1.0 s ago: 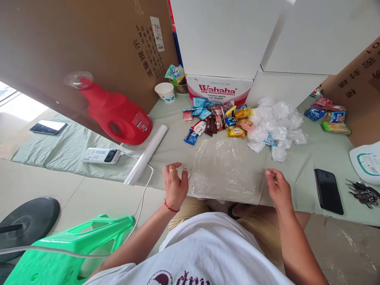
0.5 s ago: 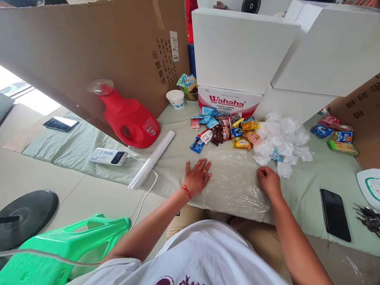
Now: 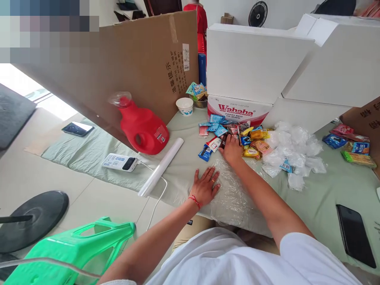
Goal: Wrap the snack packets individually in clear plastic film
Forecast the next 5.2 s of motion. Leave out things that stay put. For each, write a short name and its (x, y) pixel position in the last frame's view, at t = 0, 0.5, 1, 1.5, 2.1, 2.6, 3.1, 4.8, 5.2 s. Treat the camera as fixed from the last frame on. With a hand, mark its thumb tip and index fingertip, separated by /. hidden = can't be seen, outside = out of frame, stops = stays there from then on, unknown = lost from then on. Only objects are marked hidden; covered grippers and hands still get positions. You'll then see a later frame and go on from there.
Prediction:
clear plastic film sheet: (230, 194) (230, 194) (230, 194) (230, 194) (240, 187) (242, 187) (235, 176) (240, 189) (248, 187)
dark brown snack bar: (224, 140) (240, 174) (233, 188) (239, 185) (239, 187) (239, 187) (239, 187) (235, 189) (241, 187)
left hand: (218, 185)/(219, 172) (219, 185)/(220, 173) (219, 184)/(220, 173) (218, 184)/(219, 172) (214, 208)/(219, 197) (214, 198)/(215, 201) (211, 170)/(215, 166) (218, 193)/(216, 191) (236, 186)/(239, 189)
right hand: (220, 148)/(227, 137) (249, 182)/(245, 176) (238, 195)/(234, 183) (240, 192)/(237, 178) (257, 219)/(253, 206) (265, 216)/(260, 219) (249, 163)/(247, 159) (243, 202)/(231, 189) (250, 193)/(241, 188)

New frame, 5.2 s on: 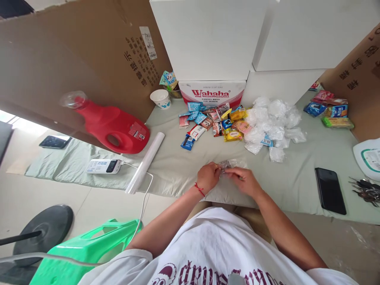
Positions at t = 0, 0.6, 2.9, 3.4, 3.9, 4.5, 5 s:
clear plastic film sheet: (229, 167) (225, 166) hidden (325, 112) stops
dark brown snack bar: (224, 168) (222, 166) hidden (325, 112) stops
clear plastic film sheet: (277, 154) (277, 154) (277, 154) (273, 154) (254, 163) (232, 177) (227, 177)
light blue snack packet: (267, 141) (267, 141) (267, 141) (267, 141) (267, 141) (269, 141) (272, 159)
folded plastic film square: hidden hidden hidden hidden hidden (287, 147) (254, 158)
left hand: (219, 168)/(223, 170) (222, 170)/(217, 166) (197, 172)/(200, 169) (197, 172)/(200, 170) (231, 178)/(231, 167) (231, 184)/(233, 178) (222, 181)/(227, 182)
right hand: (232, 172)/(224, 169) (236, 165)/(236, 167) unknown

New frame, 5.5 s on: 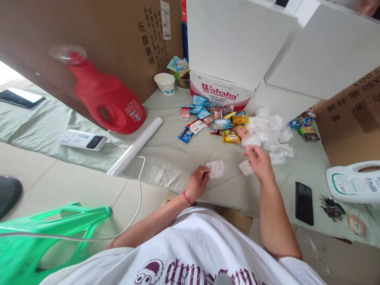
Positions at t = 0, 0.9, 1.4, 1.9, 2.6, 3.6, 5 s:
clear plastic film sheet: (216, 169) (220, 171) (226, 182) (223, 179) (215, 175) (208, 175) (216, 167)
left hand: (207, 174)/(211, 175) (211, 163)/(207, 166) (218, 173)/(214, 173) (226, 169)/(222, 173) (202, 156)/(197, 160) (196, 180)/(192, 161) (207, 192)/(211, 188)
right hand: (245, 147)/(243, 149) (236, 173)/(236, 182) (240, 169)/(238, 175) (230, 171)/(228, 179) (228, 178)/(228, 174) (203, 177)/(204, 178) (214, 133)/(210, 132)

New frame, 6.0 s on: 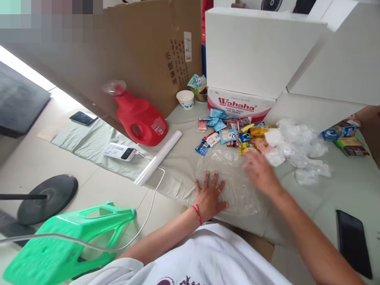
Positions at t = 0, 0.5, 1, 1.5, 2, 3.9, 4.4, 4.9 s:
white paper cup: (185, 99) (185, 99) (184, 98) (225, 136) (245, 178) hidden hidden outside
clear plastic tub: (201, 93) (201, 93) (201, 93) (201, 93) (201, 93) hidden (190, 107) (238, 118)
bunch of assorted snack packets: (198, 83) (198, 83) (198, 83) (198, 83) (198, 83) hidden (186, 102) (233, 114)
wad of folded plastic film: hidden hidden hidden (223, 142) (240, 181) (285, 114) stops
left hand: (226, 205)/(225, 182) (193, 139)/(196, 144) (193, 94)/(189, 90) (219, 145)/(218, 149) (238, 184)/(237, 186) unknown
right hand: (248, 163)/(245, 153) (223, 187)/(215, 179) (226, 190)/(216, 183) (252, 171)/(243, 159) (245, 186)/(240, 177) unknown

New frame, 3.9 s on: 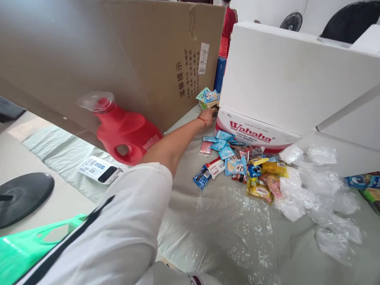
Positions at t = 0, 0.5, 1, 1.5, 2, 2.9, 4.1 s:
clear plastic tub: hidden (196, 128) (255, 163) (323, 154) (371, 184) outside outside
green-ended cracker packet: hidden hidden hidden hidden (264, 180) (253, 171) (222, 251)
bunch of assorted snack packets: hidden (193, 118) (247, 145) (259, 174) (243, 166) stops

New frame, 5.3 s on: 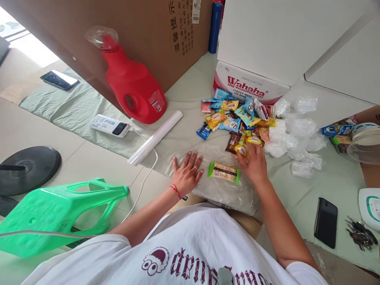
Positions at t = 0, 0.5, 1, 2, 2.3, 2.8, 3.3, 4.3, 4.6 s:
clear plastic tub: (365, 146) (365, 146) (365, 146) (361, 143) (360, 143) outside outside (365, 131) (365, 131)
yellow snack packet: (241, 150) (253, 141) (243, 142) (243, 142) (243, 142) (243, 142) (243, 142) (243, 142) (243, 138)
left hand: (201, 171)/(203, 158) (201, 170)/(203, 157) (201, 168)/(201, 156) (197, 168)/(203, 153) (196, 169)/(201, 153) (196, 169)/(201, 153) (197, 169)/(202, 153) (202, 170)/(206, 162) (221, 179)/(227, 169)
right hand: (236, 156)/(242, 145) (266, 134)/(271, 124) (337, 142)/(339, 142) unknown

